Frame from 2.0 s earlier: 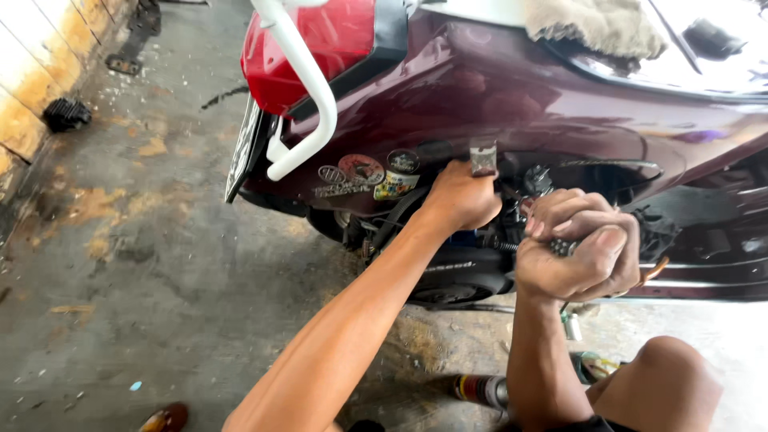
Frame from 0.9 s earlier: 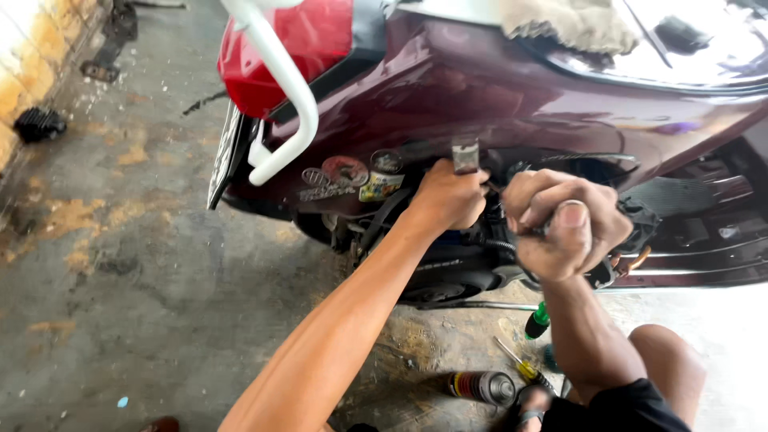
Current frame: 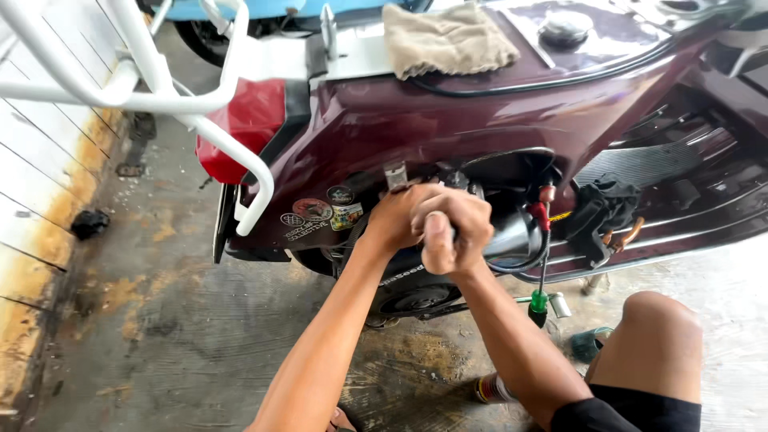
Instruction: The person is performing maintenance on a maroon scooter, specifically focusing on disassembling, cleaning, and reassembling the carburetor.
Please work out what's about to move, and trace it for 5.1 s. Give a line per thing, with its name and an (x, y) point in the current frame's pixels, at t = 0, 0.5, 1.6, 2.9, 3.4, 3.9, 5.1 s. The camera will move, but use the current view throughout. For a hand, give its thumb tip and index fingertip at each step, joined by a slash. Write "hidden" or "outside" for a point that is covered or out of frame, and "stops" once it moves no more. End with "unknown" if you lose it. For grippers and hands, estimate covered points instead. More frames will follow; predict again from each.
red-handled screwdriver: (470, 242) (519, 260) (609, 234) stops
black rag: (600, 216) (600, 216) (619, 195) (636, 311) (529, 303) (468, 285) (356, 351)
left hand: (430, 220)/(432, 211) (445, 260)/(445, 248) (564, 309)/(550, 304) (541, 324)/(559, 294) (470, 311)/(433, 274) (496, 271)/(467, 253) (341, 397)/(365, 366)
right hand: (438, 206)/(415, 227) (670, 257)/(578, 242) (616, 231)/(610, 220) (694, 378)/(605, 353) (661, 381)/(538, 295) (469, 323)/(462, 323) (520, 404)/(464, 346)

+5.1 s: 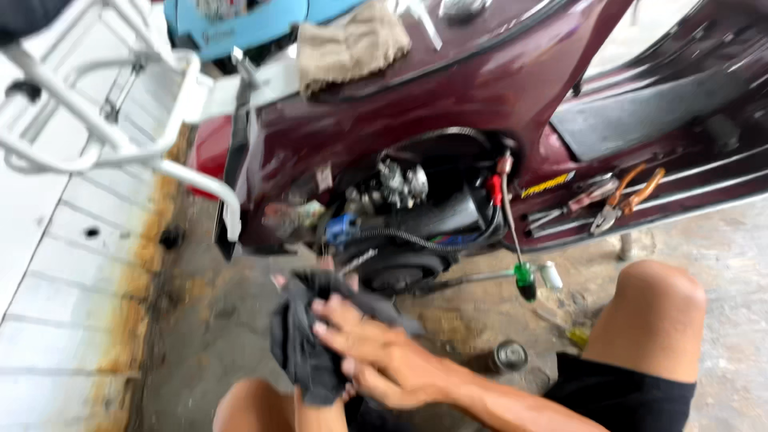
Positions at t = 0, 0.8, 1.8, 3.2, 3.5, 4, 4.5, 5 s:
black rag: (318, 336) (399, 292) (393, 317) (337, 335) (347, 320) (362, 360) (470, 292) (583, 179)
green-handled screwdriver: (522, 270) (522, 270) (522, 270) (522, 270) (522, 270) (522, 270) (522, 270) (523, 285)
left hand: (336, 376)/(357, 351) (342, 366)/(378, 270) (414, 364)/(414, 321) (319, 316)/(358, 300) (317, 311)/(354, 311) (326, 327)/(372, 291) (464, 401)/(499, 359) (523, 261)/(503, 250)
right hand: (345, 372)/(311, 327) (373, 283)/(369, 255) (384, 272)/(414, 299) (356, 393)/(373, 373) (358, 380)/(352, 317) (362, 367)/(339, 313) (490, 222)/(462, 271) (586, 142)/(599, 146)

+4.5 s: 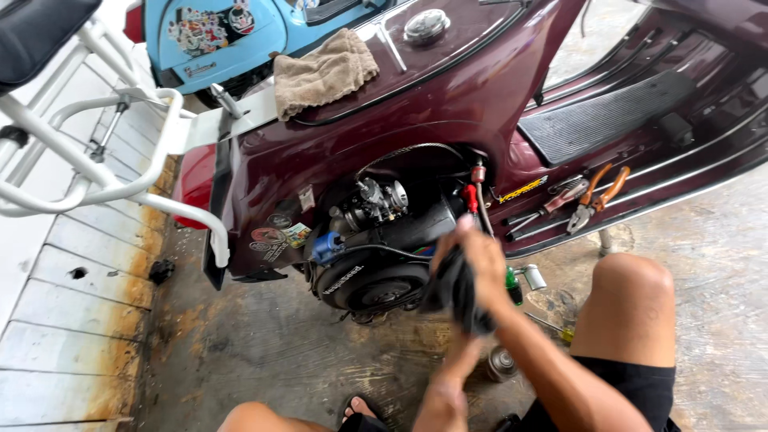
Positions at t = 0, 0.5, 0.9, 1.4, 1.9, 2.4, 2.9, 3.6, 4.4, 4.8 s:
black rag: (456, 288) (556, 174) (569, 174) stops
green-handled screwdriver: (510, 278) (509, 279) (504, 274) (475, 287) (393, 266) (378, 258) (369, 259) (366, 247) (356, 249) (359, 251)
fuel hose with red filter: (478, 181) (478, 181) (484, 171) (486, 153) (470, 158) (471, 160) (474, 161) (471, 158) (474, 148) (473, 157)
left hand: (462, 400)/(493, 355) (505, 256)/(487, 247) (497, 243)/(504, 241) (476, 240)/(475, 230) (417, 248)/(408, 241) (406, 244)/(398, 231) (393, 246)/(395, 235) (388, 232)/(389, 234) (384, 246)/(387, 239) (386, 242)/(384, 229)
right hand: (466, 217)/(444, 267) (555, 139)/(569, 142) (508, 196)/(499, 189) (476, 208)/(465, 204) (435, 207)/(428, 201) (433, 214)/(431, 211) (434, 206)/(424, 205) (432, 202)/(428, 212) (428, 212)/(423, 211) (424, 220)/(415, 218)

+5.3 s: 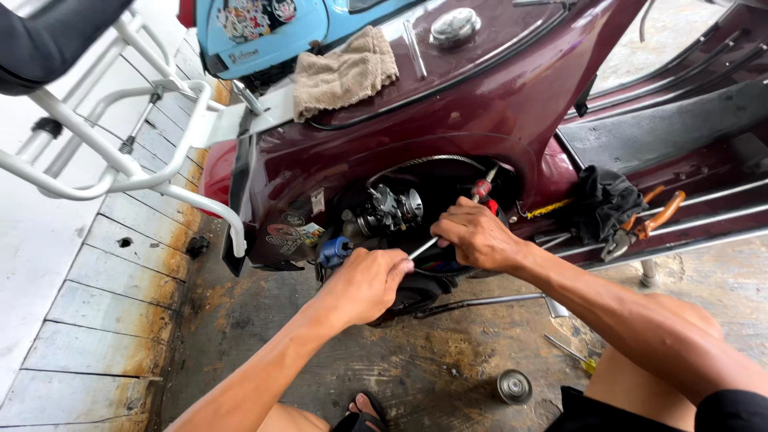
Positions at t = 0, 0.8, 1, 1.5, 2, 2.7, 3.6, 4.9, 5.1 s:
green-handled screwdriver: (366, 286) (351, 269) (354, 276) (359, 295) (355, 280) (356, 280) (382, 286) (378, 295) (378, 298)
left hand: (398, 261)/(402, 263) (378, 262)/(386, 249) (384, 261)/(391, 252) (392, 279)/(394, 276) (377, 273)/(381, 262) (391, 262)/(378, 250) (365, 202)/(367, 216) (401, 275)/(401, 268) (399, 279)/(414, 288)

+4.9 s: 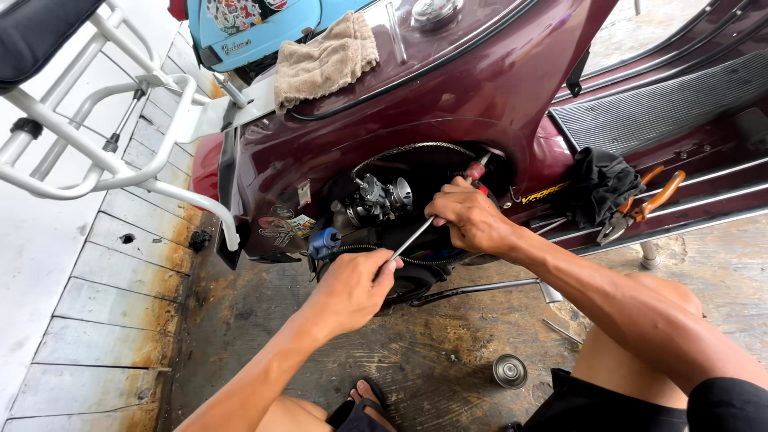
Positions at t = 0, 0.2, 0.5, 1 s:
green-handled screwdriver: (370, 282) (368, 285) (347, 272) (407, 372)
left hand: (391, 262)/(393, 255) (388, 266)/(404, 275) (363, 267)/(372, 258) (421, 359)/(427, 362)
right hand: (428, 217)/(431, 219) (429, 222)/(428, 222) (433, 209)/(432, 214) (422, 186)/(423, 190)

